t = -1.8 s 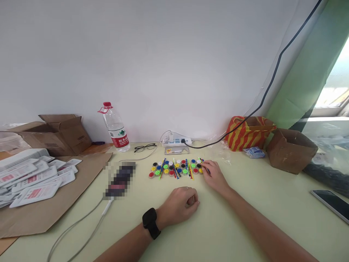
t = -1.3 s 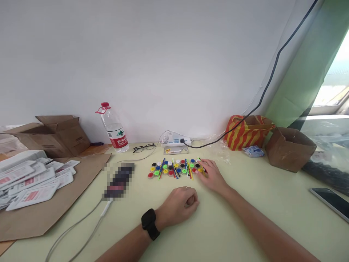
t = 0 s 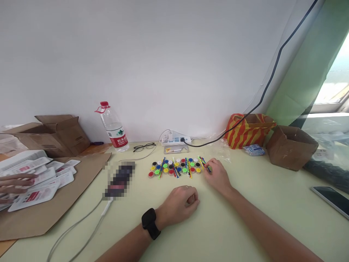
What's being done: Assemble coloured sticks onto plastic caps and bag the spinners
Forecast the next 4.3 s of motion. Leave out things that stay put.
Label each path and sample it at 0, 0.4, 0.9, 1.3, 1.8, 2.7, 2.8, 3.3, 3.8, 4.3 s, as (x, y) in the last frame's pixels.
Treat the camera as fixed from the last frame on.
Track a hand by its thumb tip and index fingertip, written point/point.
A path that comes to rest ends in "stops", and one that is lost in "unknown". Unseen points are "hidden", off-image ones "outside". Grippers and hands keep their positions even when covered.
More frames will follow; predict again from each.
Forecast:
yellow plastic cap: (198, 170) (198, 170) (198, 170) (198, 170) (202, 181) (191, 191) (192, 190) (190, 191) (192, 193) (192, 197)
yellow plastic stick: (203, 163) (203, 163) (203, 162) (202, 166) (198, 176) (194, 179) (196, 179) (188, 189) (189, 192) (192, 195)
left hand: (196, 203)/(196, 204) (195, 203)/(196, 204) (195, 203)/(196, 205) (190, 192)/(189, 196) (197, 199)/(193, 185) (195, 194)/(197, 192) (195, 194)/(196, 188) (197, 196)/(195, 190) (197, 197)/(199, 191) (196, 199)/(198, 197)
right hand: (206, 169)/(206, 171) (205, 170)/(207, 176) (209, 165)/(205, 160) (210, 168)/(208, 171) (207, 171)/(206, 176) (200, 182)/(200, 186) (202, 180)/(202, 183) (198, 192)/(200, 199) (198, 194)/(196, 198) (200, 195)/(199, 197)

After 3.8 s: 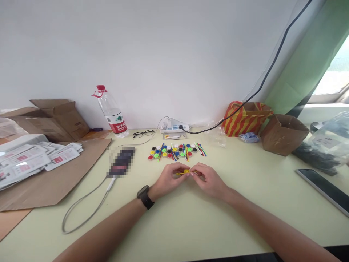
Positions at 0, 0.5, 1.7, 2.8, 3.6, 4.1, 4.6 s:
yellow plastic cap: (187, 172) (187, 175) (188, 172) (186, 167) (190, 174) (226, 157) (227, 159)
yellow plastic stick: (184, 172) (187, 174) (188, 170) (187, 167) (189, 173) (225, 155) hidden
left hand: (191, 176)/(193, 171) (190, 177)/(192, 176) (187, 172)/(185, 170) (186, 168)/(184, 166) (192, 180)/(190, 177) (189, 177)/(189, 179) (185, 175)/(188, 167)
right hand: (193, 174)/(191, 177) (194, 175)/(193, 177) (196, 167)/(194, 162) (198, 160)/(197, 159) (190, 173)/(189, 170) (229, 157)/(224, 156) (203, 166)/(199, 153)

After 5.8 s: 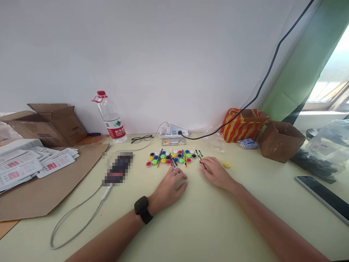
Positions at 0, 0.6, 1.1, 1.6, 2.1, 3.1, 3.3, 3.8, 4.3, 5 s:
red plastic cap: (189, 160) (189, 160) (189, 160) (189, 160) (191, 165) (187, 180) (187, 181) (187, 180) (188, 178) (188, 176)
red plastic stick: (203, 164) (208, 162) (203, 164) (195, 162) (197, 165) (186, 181) (185, 182) (184, 182) (189, 182) (189, 177)
left hand: (185, 184)/(188, 181) (185, 184)/(188, 180) (185, 184)/(189, 181) (185, 185)/(189, 183) (186, 183)/(188, 169) (194, 187)/(193, 182) (193, 185)/(192, 181) (192, 183)/(188, 183) (190, 182)/(188, 176) (188, 180)/(185, 176)
right hand: (203, 169)/(199, 165) (205, 165)/(203, 163) (207, 165)/(199, 164) (204, 169)/(195, 168) (207, 170)/(199, 173) (192, 183)/(190, 183) (192, 181)/(191, 182) (194, 181)/(191, 183) (199, 175)/(193, 168) (198, 176)/(202, 154)

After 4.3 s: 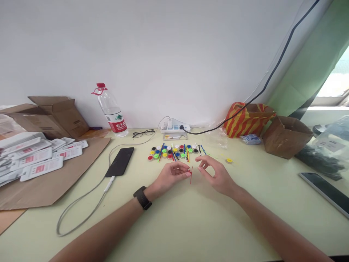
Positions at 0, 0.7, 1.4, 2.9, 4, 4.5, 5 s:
left hand: (191, 175)/(189, 170) (189, 174)/(186, 170) (184, 167)/(180, 154) (192, 175)/(190, 172) (192, 175)/(191, 172) (190, 173)/(191, 173) (194, 178)/(194, 176)
right hand: (201, 169)/(195, 162) (200, 170)/(204, 148) (197, 167)/(194, 163) (196, 172)/(190, 169) (200, 169)/(198, 157) (195, 175)/(195, 171) (195, 179)/(191, 168)

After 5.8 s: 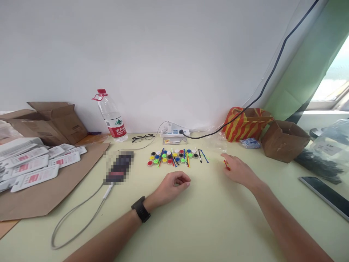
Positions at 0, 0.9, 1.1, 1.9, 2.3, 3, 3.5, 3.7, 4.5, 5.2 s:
red plastic stick: (226, 164) (234, 167) stops
green plastic stick: (203, 156) (205, 155) (204, 157) (203, 158) (203, 163) (203, 161) (198, 169) (193, 178) (187, 169) (194, 164)
left hand: (192, 183)/(191, 184) (192, 193)/(194, 200) (194, 194)/(196, 200) (191, 194)/(196, 199) (191, 194)/(197, 199) (191, 193)/(197, 195) (191, 185)/(194, 170) (189, 182)/(194, 177) (178, 167)/(177, 177) (186, 182)/(185, 185)
right hand: (228, 168)/(221, 157) (209, 169)/(206, 163) (209, 169)/(206, 164) (208, 169)/(206, 164) (206, 170)/(203, 162) (204, 166)/(202, 160) (200, 176)/(195, 159) (196, 184)/(191, 165) (200, 181)/(189, 174) (203, 171)/(199, 165)

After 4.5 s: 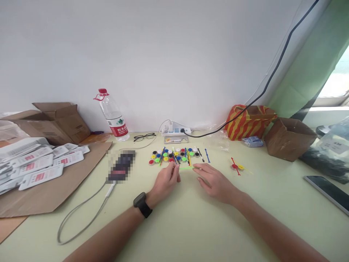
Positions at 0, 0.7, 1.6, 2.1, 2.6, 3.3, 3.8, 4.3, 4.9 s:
green plastic stick: (187, 168) (195, 163) (195, 162) (201, 163) (202, 170) (194, 180) (187, 186) stops
green plastic cap: (192, 154) (192, 154) (192, 154) (199, 161) (198, 172) (194, 183) (193, 184) (190, 182) (190, 180)
left hand: (179, 166)/(178, 176) (187, 180)/(186, 184) (186, 182)/(186, 184) (187, 182)/(186, 184) (189, 185)/(190, 175) (194, 189)/(196, 175) (193, 187)/(194, 187) (194, 190)/(199, 184) (190, 185)/(194, 181)
right hand: (201, 179)/(190, 173) (204, 170)/(200, 164) (201, 171)/(196, 162) (203, 168)/(212, 175) (204, 168)/(218, 175) (195, 190)/(206, 188) (194, 182)/(198, 185) (194, 182)/(195, 185) (195, 178)/(195, 181)

